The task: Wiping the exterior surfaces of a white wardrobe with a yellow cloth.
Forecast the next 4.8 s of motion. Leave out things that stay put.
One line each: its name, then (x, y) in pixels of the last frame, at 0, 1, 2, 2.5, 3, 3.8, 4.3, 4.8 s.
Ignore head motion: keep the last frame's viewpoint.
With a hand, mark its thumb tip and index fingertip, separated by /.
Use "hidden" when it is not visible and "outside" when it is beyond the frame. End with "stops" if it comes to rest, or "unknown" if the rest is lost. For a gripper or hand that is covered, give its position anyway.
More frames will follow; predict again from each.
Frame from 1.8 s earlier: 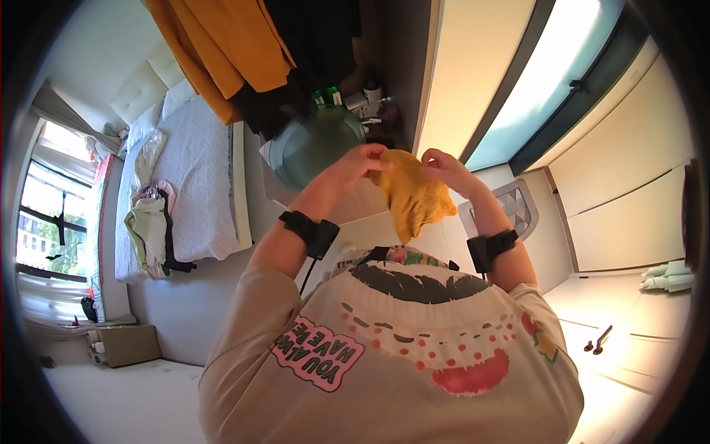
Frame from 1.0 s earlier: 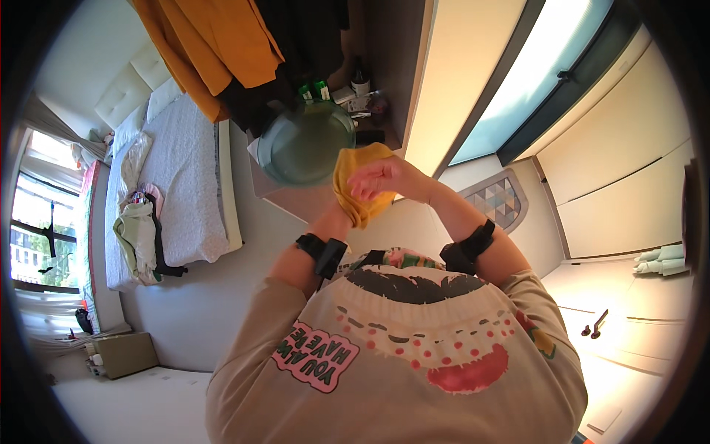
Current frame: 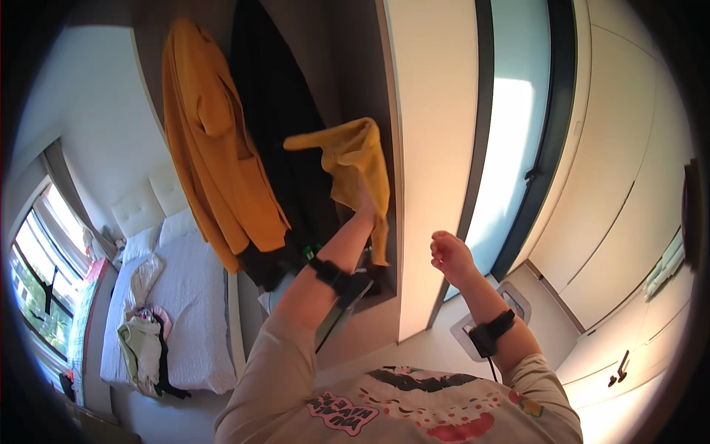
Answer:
yellow cloth: (357, 164) (370, 26) (356, 17) (369, 36) outside outside (332, 50) (348, 116)
left hand: (367, 168)/(379, 162) (388, 22)/(380, 9) outside (386, 24)/(367, 0) outside outside (340, 38)/(329, 32) (350, 105)/(337, 97)
right hand: (438, 239)/(434, 238) (501, 144)/(496, 145) (502, 102)/(499, 111) (450, 69)/(448, 52) (374, 99)/(368, 90) (373, 96)/(369, 90) (383, 91)/(374, 84) (383, 80)/(374, 76)

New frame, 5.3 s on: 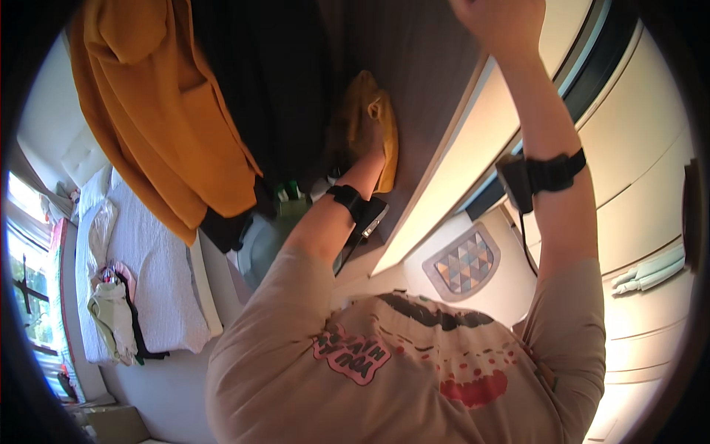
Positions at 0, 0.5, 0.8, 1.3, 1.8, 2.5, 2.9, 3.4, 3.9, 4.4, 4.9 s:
yellow cloth: (368, 117) (427, 70) (400, 167) (423, 72) (403, 167) (411, 157) outside hidden (393, 64) (424, 219) (366, 175)
left hand: (383, 104)/(363, 88) (460, 22)/outside (424, 162)/(415, 135) (464, 78)/(446, 29) (417, 167)/(405, 135) (423, 151)/(415, 124) outside unknown
right hand: outside outside (453, 62)/(454, 60) (496, 157)/(494, 159) (475, 199)/(474, 199) (448, 224)/(446, 225) (435, 208)/(432, 208) (441, 182)/(438, 181) (438, 159)/(436, 157) (447, 159)/(449, 159) (408, 184)/(402, 172)

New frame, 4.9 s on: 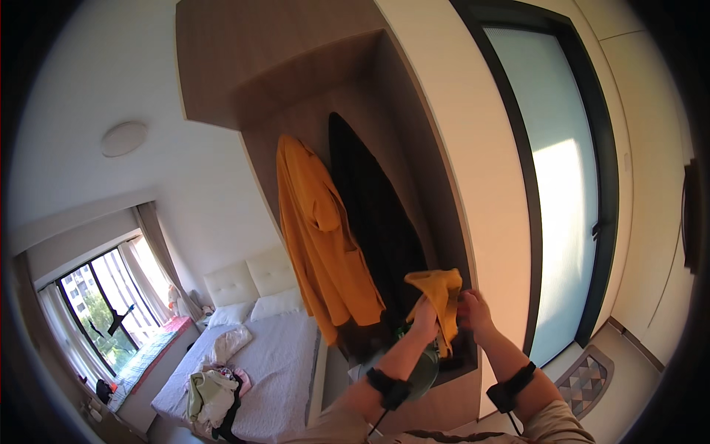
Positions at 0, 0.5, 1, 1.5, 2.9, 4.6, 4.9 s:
yellow cloth: (440, 295) (383, 314) (389, 187) (339, 51) (258, 96) (392, 35) (398, 34)
left hand: (430, 287)/(440, 281) (398, 285)/(413, 269) (299, 255)/(303, 247) (260, 267)/(264, 263) (281, 274)/(286, 271) (307, 301)/(311, 300) (311, 307)/(315, 305)
right hand: (465, 295)/(464, 291) (388, 280)/(370, 290) (367, 187)/(368, 167) (312, 47)/(321, 40) (244, 61)/(247, 37) (367, 24)/(375, 14) (368, 29)/(380, 14)

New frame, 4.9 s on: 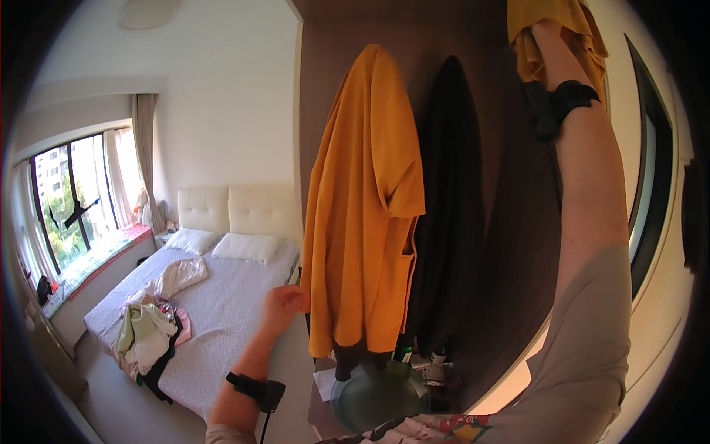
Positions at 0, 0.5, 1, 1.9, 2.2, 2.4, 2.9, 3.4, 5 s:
yellow cloth: (555, 24) (434, 21) (379, 33) (437, 31) (433, 20) (399, 44) (360, 89) (387, 88) (365, 292)
left hand: (300, 299)/(306, 296) (296, 304)/(301, 302) (236, 303)/(242, 304) (270, 288)/(278, 288) (291, 258)/(299, 253) (304, 250)/(313, 242) (297, 235)/(302, 237) (306, 242)/(309, 245) (305, 284)/(310, 285)
right hand: outside outside outside outside (396, 7)/outside (358, 37)/(367, 13) (351, 67)/(355, 37) (369, 43)/(382, 26) (370, 280)/(374, 272)

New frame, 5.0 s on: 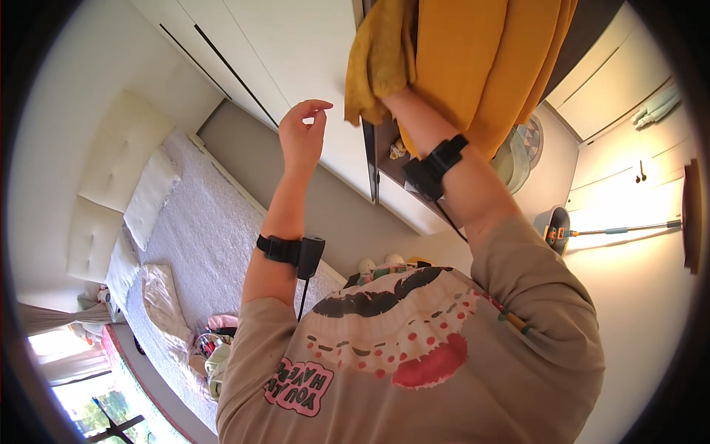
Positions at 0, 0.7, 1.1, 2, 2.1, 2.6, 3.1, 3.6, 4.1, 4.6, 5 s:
yellow cloth: (379, 61) (367, 173) (369, 194) (347, 198) (340, 200) (312, 211) (299, 214) (308, 218) (303, 223) (274, 201) (270, 197)
left hand: (320, 112)/(328, 106) (310, 162)/(317, 159) (319, 183)/(321, 176) (304, 195)/(309, 191) (293, 198)/(298, 193) (250, 222)/(259, 214) (246, 244)/(256, 226) (245, 237)/(255, 228) (242, 240)/(249, 231) (225, 247)/(226, 250) (206, 239)/(209, 239)
right hand: (377, 42)/(367, 33) (381, 158)/(382, 152) (359, 185)/(354, 184) (368, 177)/(357, 183) (365, 181)/(355, 187) (341, 157)/(318, 191) (332, 153)/(309, 180) (343, 155)/(321, 174) (323, 161)/(309, 184) (321, 160)/(310, 157) (321, 142)/(305, 138)

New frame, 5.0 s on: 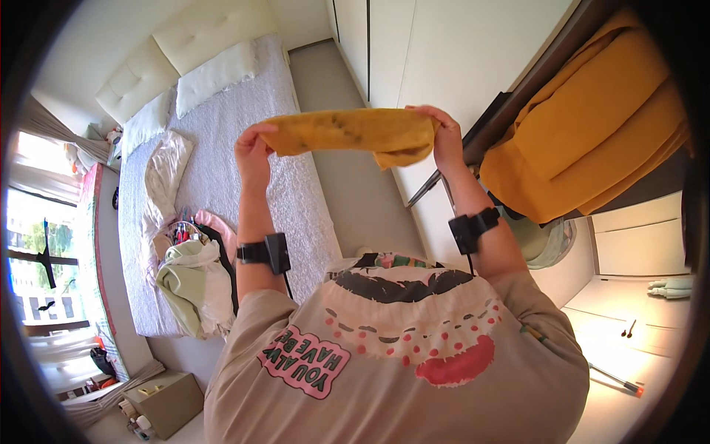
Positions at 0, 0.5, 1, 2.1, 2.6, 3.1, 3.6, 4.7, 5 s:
yellow cloth: (353, 132) (376, 154) (374, 160) (421, 40) hidden hidden hidden hidden hidden
left hand: (267, 129)/(272, 131) (366, 139)/(368, 138) (354, 131)/(385, 123) (369, 15)/(377, 6) outside (388, 11)/(392, 3) outside outside outside
right hand: (424, 120)/(413, 107) (396, 131)/(376, 137) (380, 113)/(365, 105) (459, 20)/(431, 9) unknown

